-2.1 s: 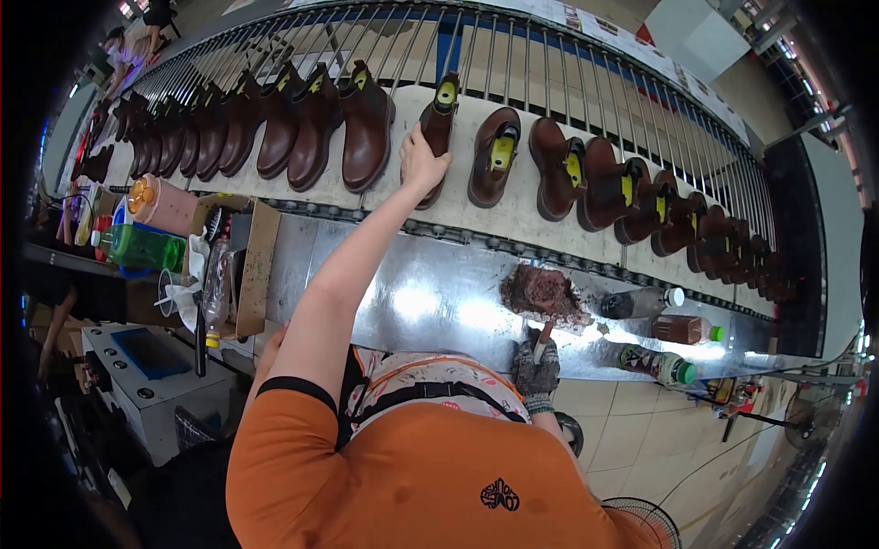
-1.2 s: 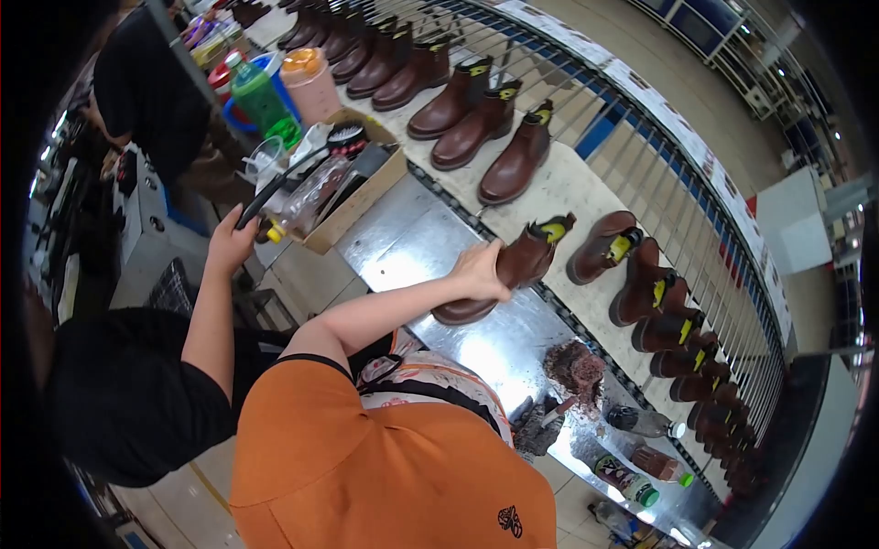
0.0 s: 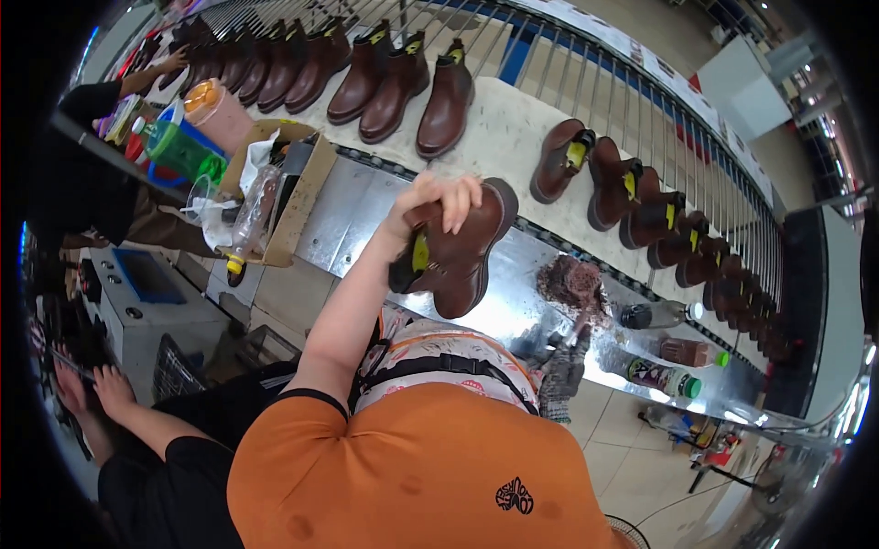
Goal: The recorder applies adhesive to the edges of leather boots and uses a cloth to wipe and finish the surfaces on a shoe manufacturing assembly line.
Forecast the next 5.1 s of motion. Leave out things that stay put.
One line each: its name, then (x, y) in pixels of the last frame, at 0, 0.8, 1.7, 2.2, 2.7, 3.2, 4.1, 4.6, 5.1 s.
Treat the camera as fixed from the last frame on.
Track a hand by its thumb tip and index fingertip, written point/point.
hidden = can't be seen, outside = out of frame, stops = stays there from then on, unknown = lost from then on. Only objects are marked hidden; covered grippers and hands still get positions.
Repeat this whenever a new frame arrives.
brown leather ankle boot: (459, 247) (464, 257) (462, 257) (422, 234) (409, 226) (413, 218) (435, 222) (439, 248) (459, 265)
small applicator brush: (578, 329) (583, 310) (532, 278) (477, 250) (465, 263) (486, 300) (518, 295) (520, 285) (511, 301)
left hand: (442, 184)/(444, 227) (440, 228)/(443, 255) (442, 233)/(445, 260) (376, 169)/(393, 209) (354, 156)/(375, 197) (357, 141)/(379, 173) (408, 164)/(389, 146) (408, 238)/(367, 208) (441, 301)/(432, 281)
right hand: (563, 348)/(569, 340) (572, 348)/(573, 333) (527, 333)/(524, 304) (491, 290)/(476, 278) (482, 285)/(467, 284) (494, 316)/(485, 307) (556, 290)/(520, 293) (527, 292)/(517, 285) (516, 314)/(506, 305)

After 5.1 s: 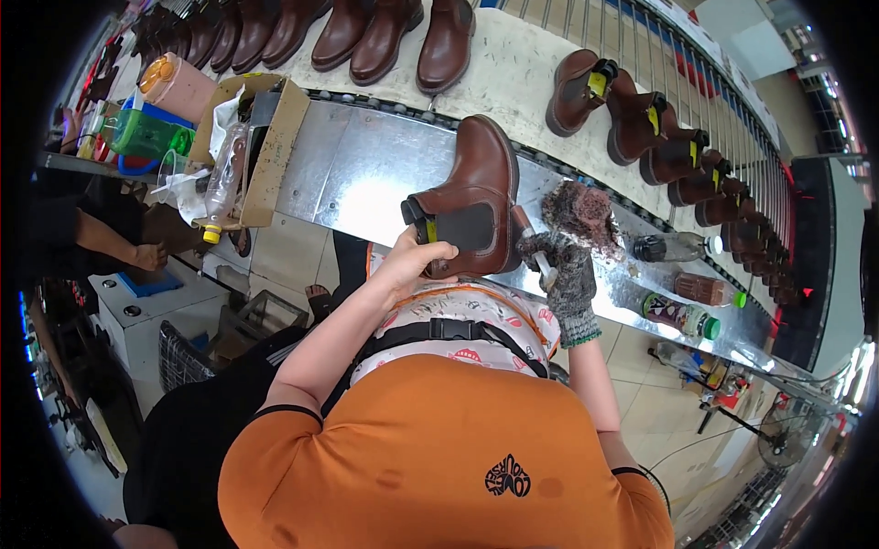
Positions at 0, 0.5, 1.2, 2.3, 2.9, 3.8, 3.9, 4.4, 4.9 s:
brown leather ankle boot: (470, 203) (484, 199) (490, 149) (537, 73) stops
brown leather ankle boot: (445, 44) (445, 44) (445, 44) (451, 35) (434, 84) (415, 199) (415, 198) (436, 164) (447, 184)
small applicator brush: (533, 242) (546, 289) (573, 283) (564, 276) hidden hidden hidden (571, 252) (576, 270)
left hand: (454, 247)/(440, 224) (476, 238)/(465, 225) (470, 161)/(479, 162) (462, 33)/(424, 24) (457, 72)/(424, 56) (448, 74)/(476, 108) (450, 74)/(475, 121) (391, 103)/(410, 161) (416, 164)/(417, 195)
right hand: (540, 256)/(528, 246) (561, 307)/(544, 304) (561, 297)/(584, 275) (547, 277)/(561, 262) (517, 223)/(528, 200) (495, 215)/(505, 181) (511, 226)/(525, 193) (555, 268)/(582, 248) (576, 287)/(593, 268)

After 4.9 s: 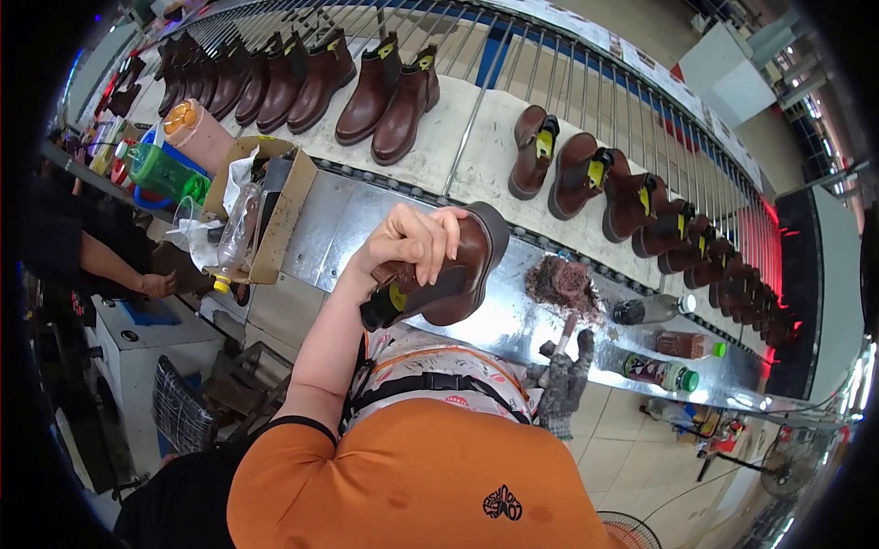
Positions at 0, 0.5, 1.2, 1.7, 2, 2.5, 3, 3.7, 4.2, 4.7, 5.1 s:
brown leather ankle boot: (446, 268) (460, 275) (464, 278) (416, 249) (388, 236) (394, 220) (408, 221) (406, 241) (418, 262) (417, 258) (417, 254)
small applicator brush: (564, 338) (561, 302) (524, 302) (488, 278) (464, 269) (476, 293) (483, 297) (509, 291) (478, 288) (485, 314) (497, 333)
left hand: (421, 249)/(419, 274) (441, 282)/(434, 294) (432, 286)/(427, 299) (378, 218)/(390, 253) (343, 175)/(358, 218) (338, 140)/(356, 170) (364, 148)/(372, 143) (385, 217)/(352, 201) (406, 304)/(381, 266) (427, 311)/(400, 280) (434, 295)/(406, 271)
right hand: (565, 354)/(582, 335) (557, 355)/(555, 334) (516, 372)/(517, 330) (509, 330)/(488, 313) (486, 296)/(471, 296) (483, 309)/(471, 303) (536, 289)/(488, 298) (546, 285)/(513, 286) (490, 295)/(477, 292) (524, 311)/(488, 325) (512, 352)/(495, 353)

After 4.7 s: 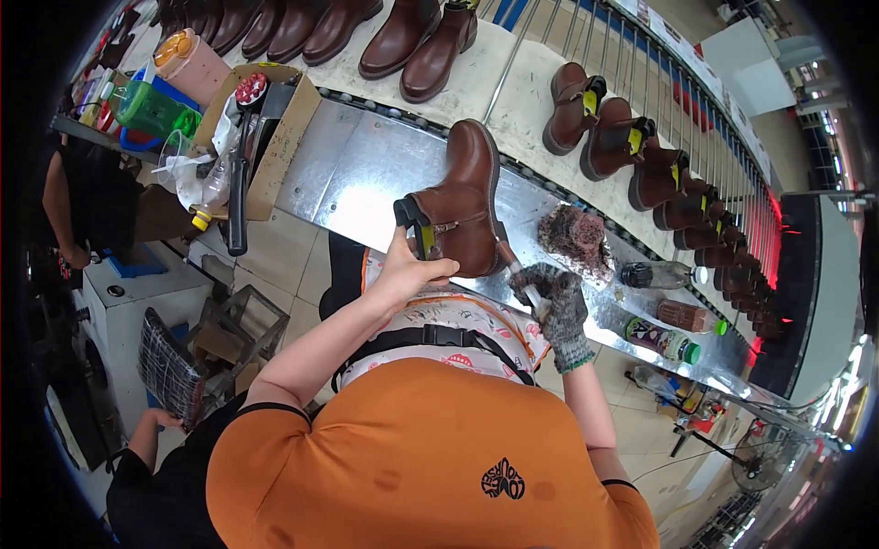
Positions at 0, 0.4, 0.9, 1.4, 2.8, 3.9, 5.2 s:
brown leather ankle boot: (459, 206) (461, 202) (454, 194) (406, 164) (432, 190) (466, 202) (451, 189)
small applicator brush: (516, 270) (529, 292) (554, 305) (560, 304) (553, 289) (539, 278) (541, 266)
left hand: (457, 263)/(424, 226) (467, 246)/(432, 218) (435, 224)/(419, 205) (353, 109)/(356, 83) (395, 186)/(405, 125) (441, 211)/(453, 152) (419, 182)/(423, 127)
right hand: (560, 272)/(517, 282) (545, 313)/(523, 312) (576, 312)/(561, 291) (569, 302)/(566, 288) (526, 297)/(542, 284) (509, 294)/(526, 272) (519, 284)/(553, 263)

